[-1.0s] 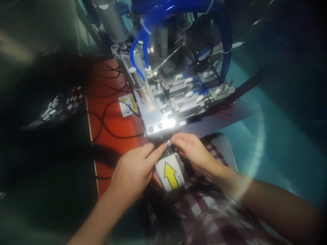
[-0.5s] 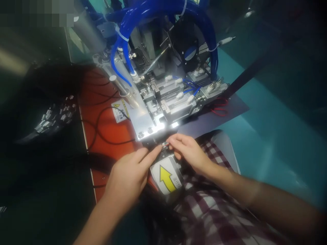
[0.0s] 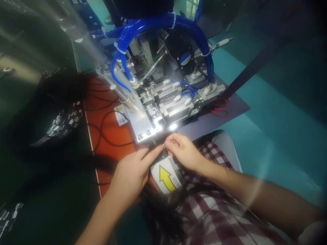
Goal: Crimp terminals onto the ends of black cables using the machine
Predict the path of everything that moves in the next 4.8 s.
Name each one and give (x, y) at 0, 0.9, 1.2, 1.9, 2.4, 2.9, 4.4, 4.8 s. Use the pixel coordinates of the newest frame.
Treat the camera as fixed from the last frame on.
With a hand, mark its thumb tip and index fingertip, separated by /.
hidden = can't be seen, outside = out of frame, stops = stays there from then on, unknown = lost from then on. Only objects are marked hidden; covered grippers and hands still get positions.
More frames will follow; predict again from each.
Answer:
black cable with stripped end: (153, 150) (156, 151) (155, 151) (155, 153) (153, 152) (142, 160) stops
left hand: (145, 160)/(160, 147) (146, 160)/(154, 151) (147, 160)/(154, 153) (147, 161)/(154, 153) (143, 161)/(152, 153) (126, 172)/(135, 164) (118, 174)/(133, 164) (118, 174)/(133, 164)
right hand: (164, 143)/(167, 147) (166, 145)/(168, 148) (165, 141)/(167, 148) (164, 142)/(167, 148) (164, 143)/(167, 149) (164, 144)/(167, 149) (161, 145)/(168, 150) (174, 147)/(164, 146)

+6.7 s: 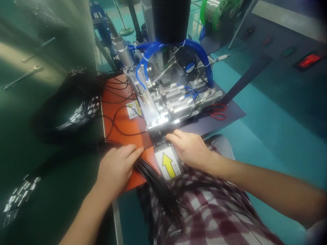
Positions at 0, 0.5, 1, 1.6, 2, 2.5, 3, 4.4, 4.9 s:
left hand: (129, 156)/(141, 150) (130, 153)/(140, 149) (134, 152)/(144, 148) (135, 153)/(144, 148) (132, 153)/(144, 148) (139, 157)/(147, 150) (140, 165)/(148, 145) unknown
right hand: (177, 142)/(168, 140) (176, 143)/(165, 140) (175, 141)/(166, 141) (168, 134)/(174, 142) (191, 145)/(198, 155) (203, 160)/(211, 169) (197, 162)/(204, 172) (195, 167)/(196, 174) (177, 142)/(171, 138)

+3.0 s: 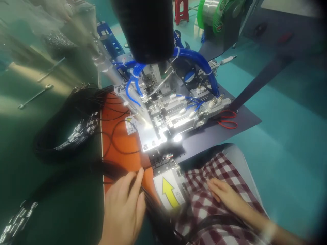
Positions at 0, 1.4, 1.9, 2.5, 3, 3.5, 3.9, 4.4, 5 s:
black cable with stripped end: (147, 168) hidden hidden (147, 168) (141, 154) (140, 154) (140, 153) (141, 153) (135, 157)
right hand: (206, 182)/(215, 194) (203, 187)/(205, 195) (180, 162)/(173, 156) (198, 175)/(191, 167) (210, 197)/(204, 186) (213, 206)/(206, 193) (213, 215)/(206, 208) (211, 217)/(205, 216) (198, 231)/(189, 223)

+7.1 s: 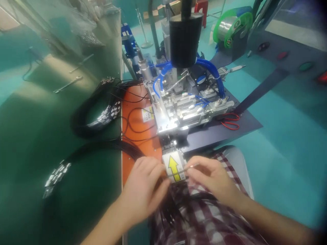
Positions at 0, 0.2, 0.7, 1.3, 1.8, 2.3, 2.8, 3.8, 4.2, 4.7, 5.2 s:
black cable with stripped end: (171, 175) (175, 174) (174, 172) (176, 173) (177, 167) (172, 163) (171, 162) (164, 156) (166, 151) (162, 148) (167, 151)
left hand: (169, 177)/(170, 176) (180, 180)/(185, 173) (180, 176)/(181, 179) (179, 174)/(182, 174) (183, 166)/(183, 174) (178, 160)/(179, 164) (178, 161)/(178, 161) (170, 155)/(170, 160) (172, 145)/(170, 154) (168, 144)/(168, 150) (173, 149)/(173, 154)
right hand: (185, 173)/(185, 175) (182, 175)/(180, 176) (185, 169)/(182, 167) (188, 170)/(190, 180) (190, 162)/(187, 161) (188, 168)/(181, 162) (182, 160)/(184, 164) (176, 155)/(178, 161) (178, 148)/(179, 150) (178, 151)/(168, 145) (177, 146)/(178, 149)

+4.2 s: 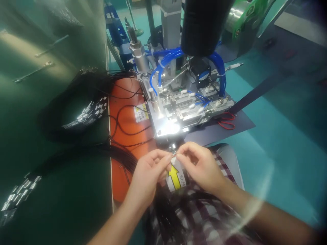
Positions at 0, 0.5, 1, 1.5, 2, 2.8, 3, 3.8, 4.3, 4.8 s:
black cable with stripped end: (166, 159) (161, 156) (167, 159) (168, 162) (174, 174) (165, 161) stops
left hand: (173, 153)/(170, 163) (168, 151)/(168, 158) (174, 158)/(174, 162) (175, 159)/(175, 163) (183, 173)/(180, 179) (172, 157)/(170, 163) (172, 157)/(170, 162) (176, 155)/(172, 164) (175, 157)/(173, 162) (174, 158)/(171, 161)
right hand: (179, 155)/(180, 158) (180, 159)/(169, 153) (179, 153)/(179, 157) (179, 159)/(180, 160) (182, 168)/(184, 170) (174, 157)/(175, 161) (176, 157)/(177, 163) (175, 159)/(177, 158) (175, 158)/(178, 160) (174, 158)/(176, 163)

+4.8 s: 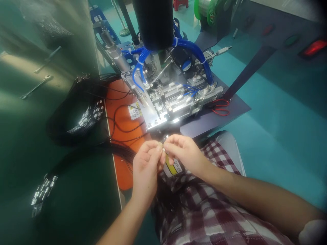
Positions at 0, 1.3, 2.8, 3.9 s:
black cable with stripped end: (156, 149) (159, 150) (158, 142) (160, 142)
left hand: (162, 146)/(161, 149) (165, 152)/(163, 151) (147, 148)/(156, 143) (148, 149)/(158, 142)
right hand: (163, 147)/(165, 151) (167, 141)/(168, 145) (169, 135)/(172, 139) (171, 136)/(172, 138)

